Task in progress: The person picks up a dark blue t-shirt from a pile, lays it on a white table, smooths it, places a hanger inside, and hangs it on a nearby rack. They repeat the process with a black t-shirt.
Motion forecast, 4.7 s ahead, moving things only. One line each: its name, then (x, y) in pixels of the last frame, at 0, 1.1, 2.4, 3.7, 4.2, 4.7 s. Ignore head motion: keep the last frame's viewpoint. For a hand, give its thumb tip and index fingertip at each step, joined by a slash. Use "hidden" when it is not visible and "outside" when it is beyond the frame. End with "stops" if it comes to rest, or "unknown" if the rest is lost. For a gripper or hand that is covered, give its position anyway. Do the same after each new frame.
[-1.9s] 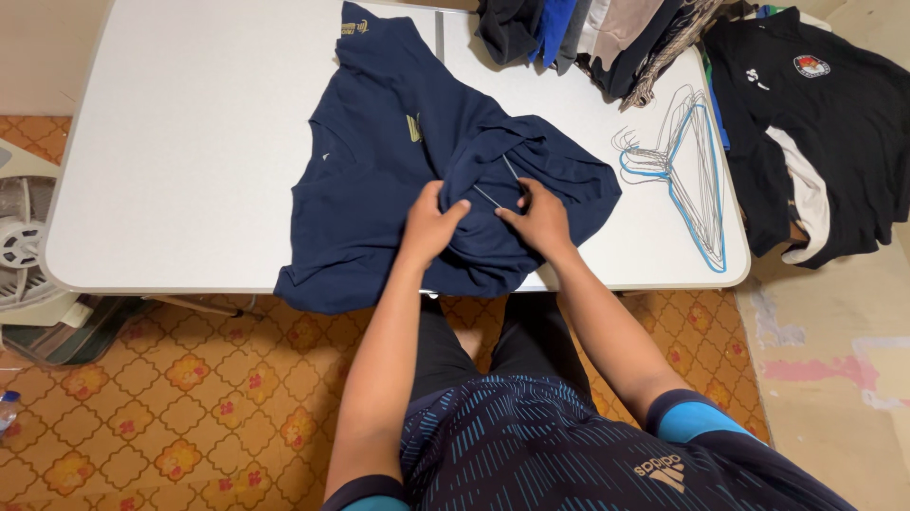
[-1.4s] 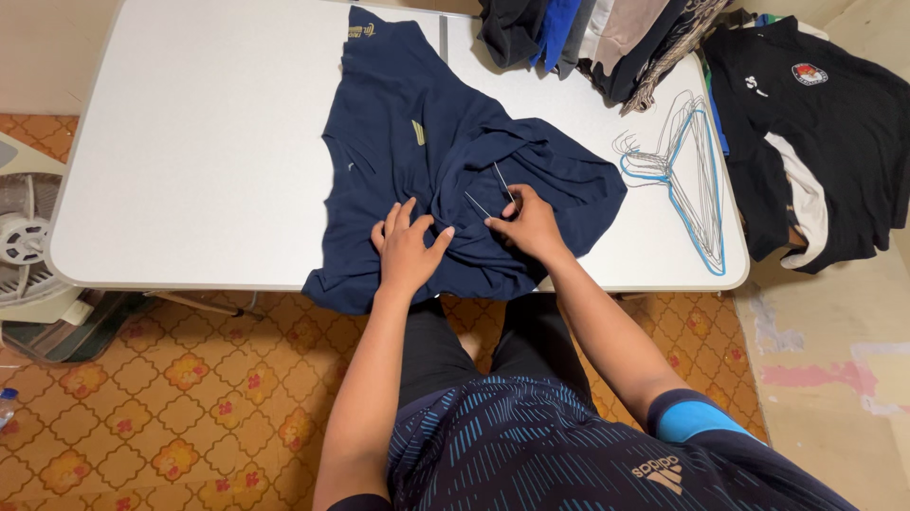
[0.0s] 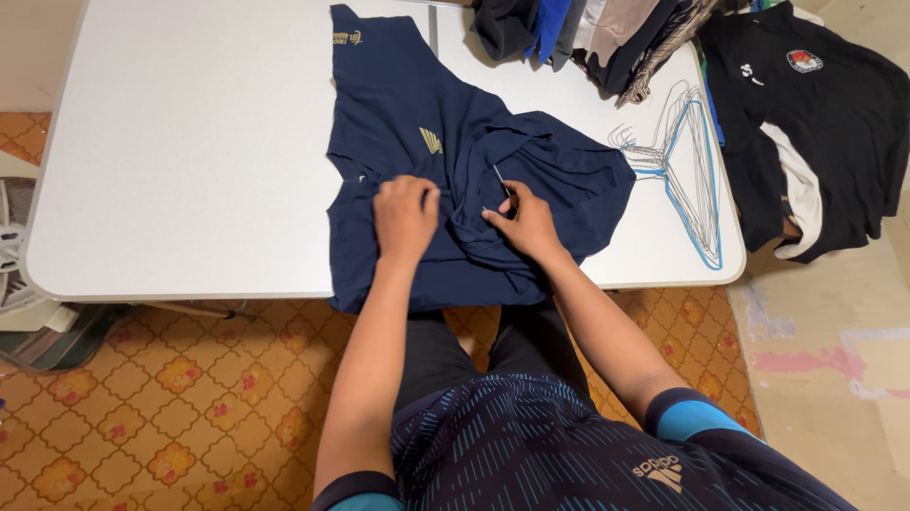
dark blue t-shirt: (455, 170) (457, 182) (473, 183) (476, 182) (471, 176) (474, 173)
white wire hanger: (498, 179) (491, 175) (406, 194) (381, 191) (368, 176) (353, 176)
left hand: (434, 192)/(431, 189) (404, 182)/(398, 179) (407, 200)/(395, 202) (366, 203)/(358, 211) (336, 189)/(330, 190) (338, 192)/(334, 177)
right hand: (486, 217)/(507, 182) (484, 215)/(501, 181) (565, 202)/(574, 172) (487, 173)/(488, 141) (460, 204)/(470, 167) (470, 203)/(475, 166)

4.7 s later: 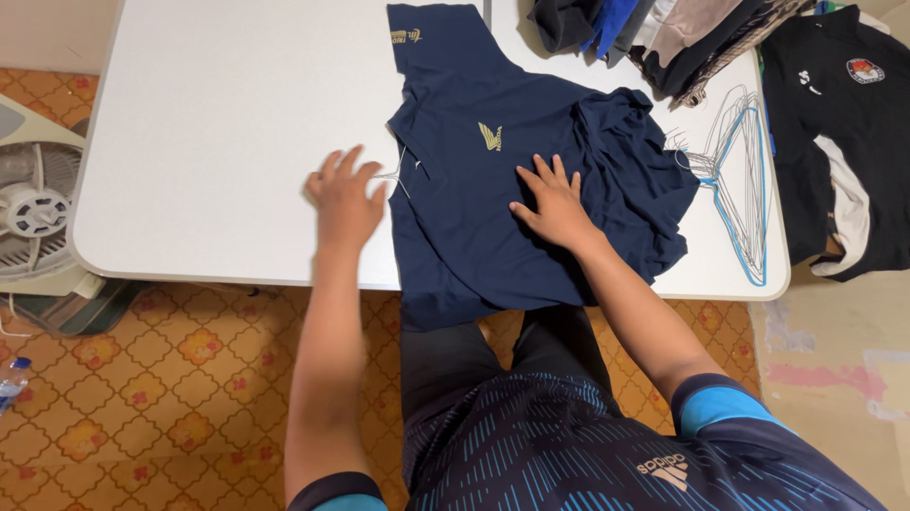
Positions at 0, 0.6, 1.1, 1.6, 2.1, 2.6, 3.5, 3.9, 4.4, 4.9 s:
dark blue t-shirt: (519, 177) (522, 176) (520, 179) (514, 181) (506, 184) (504, 190) (501, 182) (482, 163) (477, 174) (480, 172)
white wire hanger: (401, 175) (398, 180) (394, 170) (368, 161) (345, 157) stops
left hand: (381, 189)/(379, 173) (391, 184)/(391, 181) (413, 190)/(403, 170) (360, 181)/(363, 169) (448, 220)/(425, 183) (480, 226)/(465, 190) (528, 138)/(509, 100) (483, 126)/(461, 92) (531, 135)/(517, 95) (531, 152)/(530, 114)
right hand: (513, 208)/(520, 169) (495, 205)/(502, 199) (522, 199)/(530, 172) (534, 214)/(546, 179) (603, 214)/(616, 200) (641, 272)/(662, 276) (604, 123)/(633, 102) (611, 115)/(617, 112) (622, 75)/(616, 81) (621, 150)/(630, 138)

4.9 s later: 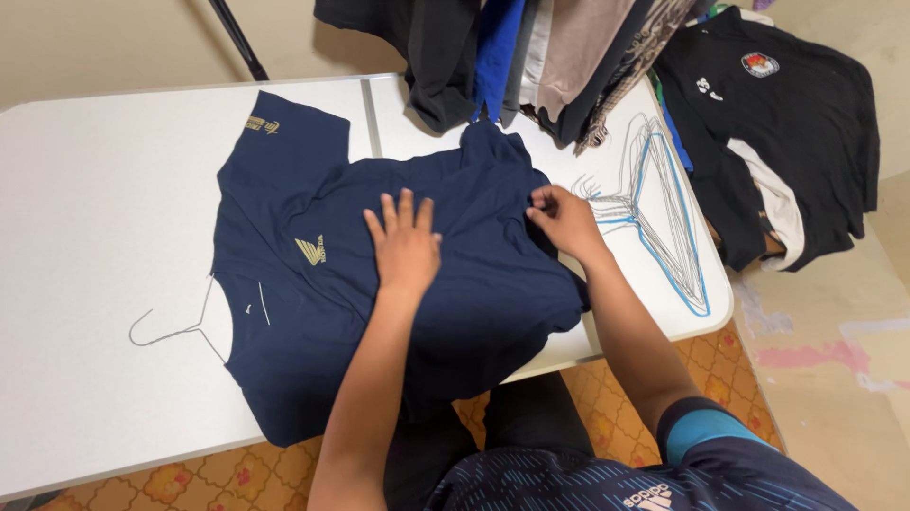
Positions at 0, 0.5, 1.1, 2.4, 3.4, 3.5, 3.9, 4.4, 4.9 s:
dark blue t-shirt: (391, 270) (384, 278) (383, 282) (374, 282) (410, 270) (411, 272) (418, 286) (399, 286) (299, 348)
white wire hanger: (208, 325) (208, 325) (208, 325) (208, 325) (208, 325) (208, 325) (211, 344) (184, 331) (80, 329)
left hand: (438, 238)/(426, 200) (490, 301)/(471, 256) (492, 351)/(473, 304) (502, 330)/(508, 296) (375, 342)/(337, 317) (369, 346)/(336, 323) (251, 343)/(233, 358) (211, 335)/(212, 333) (155, 334)/(151, 336)
right hand: (529, 213)/(536, 197) (552, 292)/(568, 295) (573, 328)/(590, 290) (517, 335)/(530, 319) (547, 287)/(557, 258) (549, 286)/(560, 258) (444, 302)/(442, 270) (400, 299)/(403, 262) (232, 292)/(221, 212)

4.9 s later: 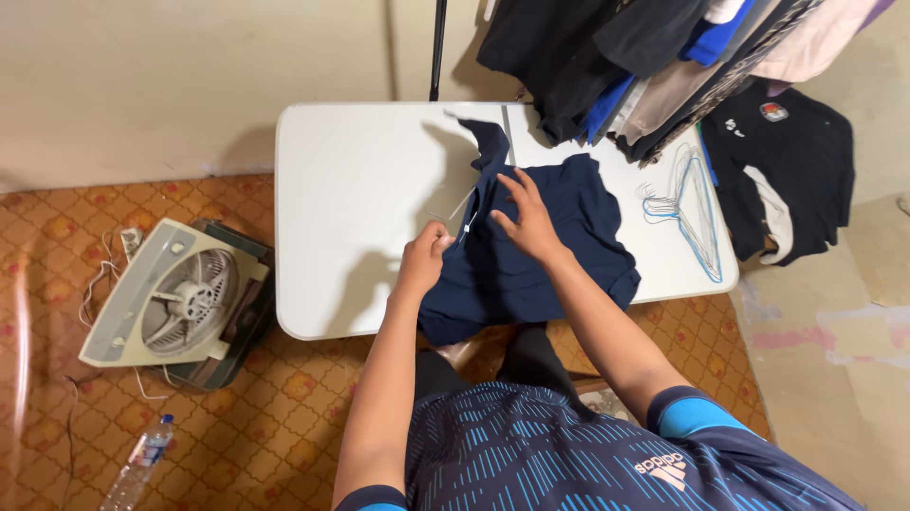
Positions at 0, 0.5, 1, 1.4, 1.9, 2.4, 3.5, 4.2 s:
dark blue t-shirt: (526, 248) (498, 252) (479, 242) (467, 229) (402, 191) (408, 201) (416, 234) (444, 253)
white wire hanger: (455, 220) (459, 202) (513, 154) (506, 127) (410, 59) (404, 93) (407, 131) (476, 173)
left hand: (447, 235)/(443, 236) (442, 219)/(442, 213) (483, 169)/(486, 163) (409, 175)/(397, 169) (387, 108)/(378, 90) (389, 110)/(381, 115) (416, 177)/(413, 178) (464, 203)/(469, 200)
right hand: (494, 216)/(499, 175) (499, 196)/(506, 186) (527, 177)/(533, 176) (535, 156)/(532, 151) (484, 123)/(482, 116) (538, 207)/(544, 201) (469, 200)/(497, 178) (489, 196)/(518, 168)

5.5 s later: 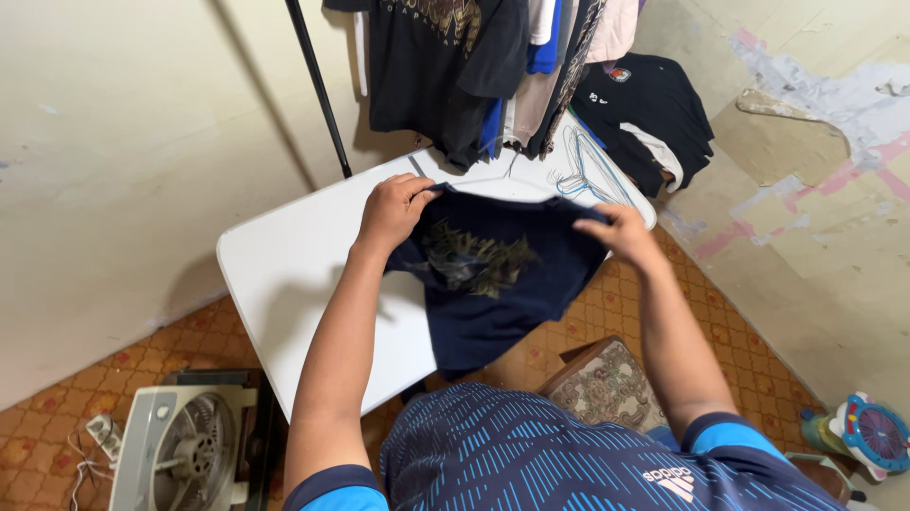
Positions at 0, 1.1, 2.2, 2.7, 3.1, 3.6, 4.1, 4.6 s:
dark blue t-shirt: (491, 270) (401, 64) outside outside outside outside outside outside
white wire hanger: (505, 185) (451, 5) outside outside outside outside hidden hidden
left hand: (434, 193)/(433, 186) (356, 1)/outside outside outside outside outside (348, 16)/(329, 12) (405, 78)/(401, 71)
right hand: (579, 226)/(582, 220) (517, 50)/(520, 70) outside outside outside (448, 45)/(464, 43) (473, 56)/(481, 60) (470, 105)/(472, 100)

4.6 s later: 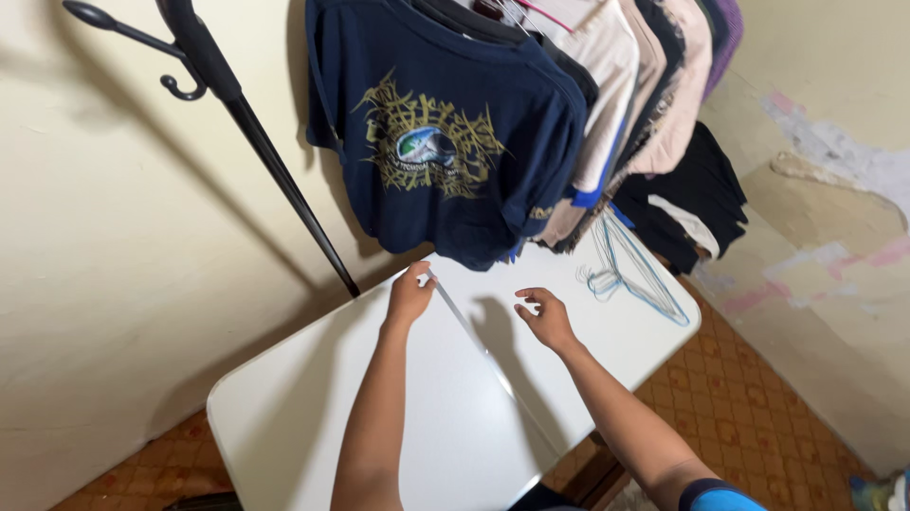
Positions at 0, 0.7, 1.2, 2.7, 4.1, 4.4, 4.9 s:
black t-shirt with badge: (690, 199) (690, 199) (690, 199) (690, 199) (689, 157) (687, 166) (690, 169)
left hand: (436, 277)/(429, 262) (563, 417)/(554, 393) (667, 386)/(653, 366) (812, 242)/(798, 233) (691, 181)/(674, 179) stops
right hand: (516, 307)/(517, 297) (632, 403)/(630, 386) (734, 366)/(731, 353) (852, 229)/(847, 216) (746, 127)/(739, 122) (723, 115)/(719, 105) (717, 111)/(713, 112)

